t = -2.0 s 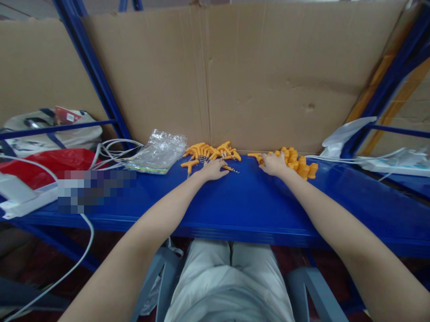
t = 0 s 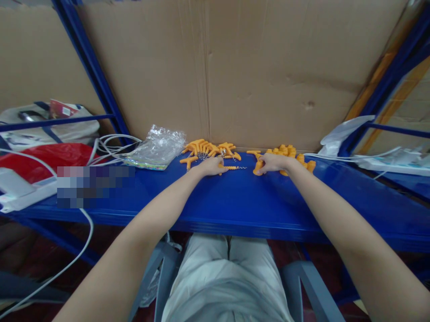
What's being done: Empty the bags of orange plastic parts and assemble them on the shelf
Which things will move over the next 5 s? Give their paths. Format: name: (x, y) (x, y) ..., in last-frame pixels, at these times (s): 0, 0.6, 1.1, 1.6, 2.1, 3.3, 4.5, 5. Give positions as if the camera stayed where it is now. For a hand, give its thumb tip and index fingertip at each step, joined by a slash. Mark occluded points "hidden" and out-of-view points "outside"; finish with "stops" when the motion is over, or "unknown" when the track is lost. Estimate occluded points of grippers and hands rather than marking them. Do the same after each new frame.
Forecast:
orange plastic corkscrew sleeve: (258, 167) (255, 165) (257, 164) (252, 166) (247, 167) (245, 161) stops
left hand: (228, 170)/(222, 169) (228, 170)/(222, 170) (228, 169)/(222, 170) (227, 170)/(222, 169) (227, 169)/(223, 167) (225, 165)/(225, 164) (226, 165)/(226, 163) (224, 163)/(225, 160)
right hand: (254, 174)/(256, 174) (255, 172)/(256, 169) (259, 165)/(257, 163) (258, 171)/(250, 165) (252, 171)/(245, 165) (248, 162)/(244, 156) (246, 162)/(248, 161) (247, 158)/(250, 164)

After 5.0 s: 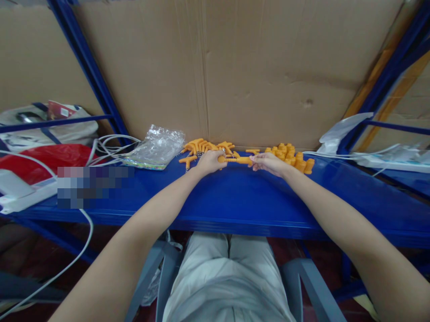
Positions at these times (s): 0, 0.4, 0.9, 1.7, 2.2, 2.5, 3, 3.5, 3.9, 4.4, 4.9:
left hand: (223, 162)/(224, 159) (223, 164)/(224, 161) (227, 163)/(225, 158) (229, 161)/(225, 159) (229, 160)/(225, 158) (230, 161)/(226, 158) (230, 161)/(226, 158) (230, 161)/(226, 158) (230, 161)/(225, 159) (230, 160)/(227, 156) (235, 162)/(231, 160)

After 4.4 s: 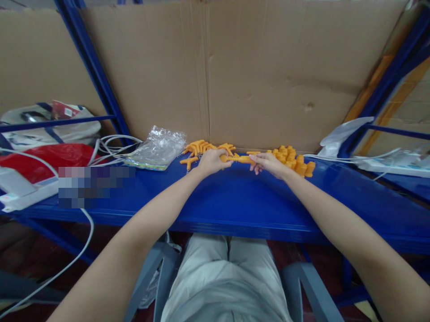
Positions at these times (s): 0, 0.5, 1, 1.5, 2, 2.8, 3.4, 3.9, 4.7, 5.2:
orange T-handle corkscrew: (229, 158) (232, 162) (232, 161) (233, 162) (230, 160) (247, 149) stops
orange plastic corkscrew sleeve: (247, 159) (248, 162) (249, 162) (249, 162) (244, 160) (253, 153) hidden hidden hidden (248, 158)
left hand: (231, 161)/(228, 158) (236, 164)/(232, 162) (235, 163)/(232, 161) (237, 165)/(233, 161) (231, 163)/(228, 159) (221, 165)/(221, 158) (219, 164)/(218, 163) (216, 162)/(217, 162) (229, 163)/(237, 160) (235, 159)/(240, 158)
right hand: (244, 154)/(250, 165) (252, 153)/(251, 163) (249, 153)/(252, 166) (253, 153)/(252, 165) (244, 159)/(245, 161) (250, 152)/(256, 153) (245, 160)/(249, 159) (243, 159)/(250, 156) (248, 156)/(244, 156) (272, 148)/(267, 148)

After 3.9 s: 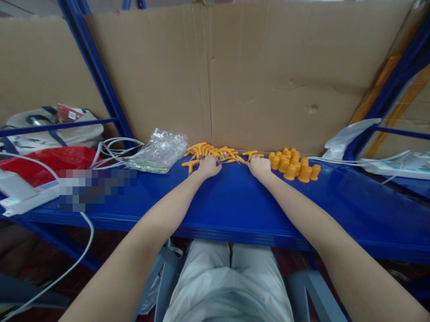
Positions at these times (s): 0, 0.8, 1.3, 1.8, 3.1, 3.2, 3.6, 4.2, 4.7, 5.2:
orange T-handle corkscrew: hidden hidden hidden (232, 157) (228, 174) (229, 175) (236, 177) (233, 172) stops
orange plastic corkscrew sleeve: hidden hidden hidden (275, 155) (272, 158) (272, 158) (261, 165) (254, 168) stops
left hand: (219, 165)/(219, 165) (232, 165)/(239, 162) (237, 161)/(242, 161) (236, 161)/(237, 160) (224, 169)/(233, 168) (222, 172)/(233, 172) (228, 178)/(230, 177) (225, 175)/(226, 173) stops
right hand: (246, 162)/(252, 158) (250, 159)/(247, 158) (275, 150)/(270, 150) (276, 158)/(271, 157) (275, 161)/(269, 154) (272, 161)/(267, 153) (259, 171)/(260, 170) (249, 169)/(252, 167) (264, 171)/(256, 169) (262, 170)/(253, 168)

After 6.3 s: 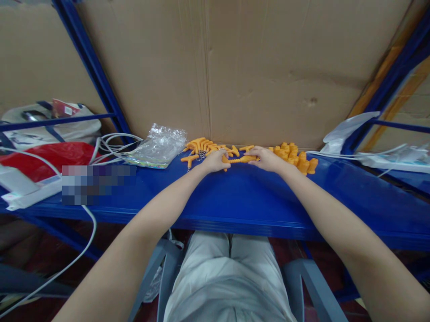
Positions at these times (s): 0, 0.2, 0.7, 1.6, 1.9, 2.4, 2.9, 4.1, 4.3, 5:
right hand: (248, 162)/(241, 155) (249, 163)/(243, 153) (250, 150)/(251, 158) (250, 150)/(253, 164) (247, 163)/(251, 158) (245, 159)/(249, 161) (247, 154)/(251, 161) (245, 153)/(251, 163) (246, 148)/(252, 163) (244, 153)/(247, 158)

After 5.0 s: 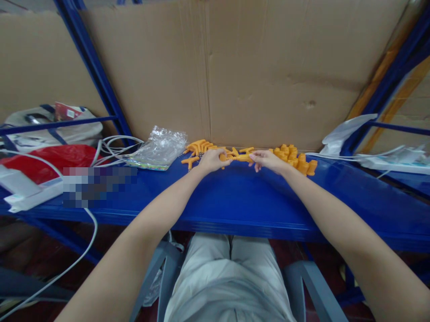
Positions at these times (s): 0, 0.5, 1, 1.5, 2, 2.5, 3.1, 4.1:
orange T-handle corkscrew: (228, 157) (229, 158) (229, 159) (229, 159) (228, 160) (228, 161) (228, 161) (261, 151)
orange plastic corkscrew sleeve: (244, 157) (245, 158) (246, 158) (245, 159) (244, 161) (242, 163) (240, 162) (261, 157)
left hand: (231, 160)/(226, 158) (230, 160)/(226, 158) (233, 161)/(226, 160) (231, 161)/(226, 159) (230, 162)/(226, 159) (228, 163)/(225, 159) (231, 161)/(226, 160) (219, 162)/(224, 156)
right hand: (244, 155)/(247, 160) (245, 149)/(250, 162) (244, 163)/(246, 160) (243, 157)/(249, 165) (242, 155)/(249, 165) (242, 163)/(245, 166) (244, 171)/(233, 167) (260, 155)/(254, 151)

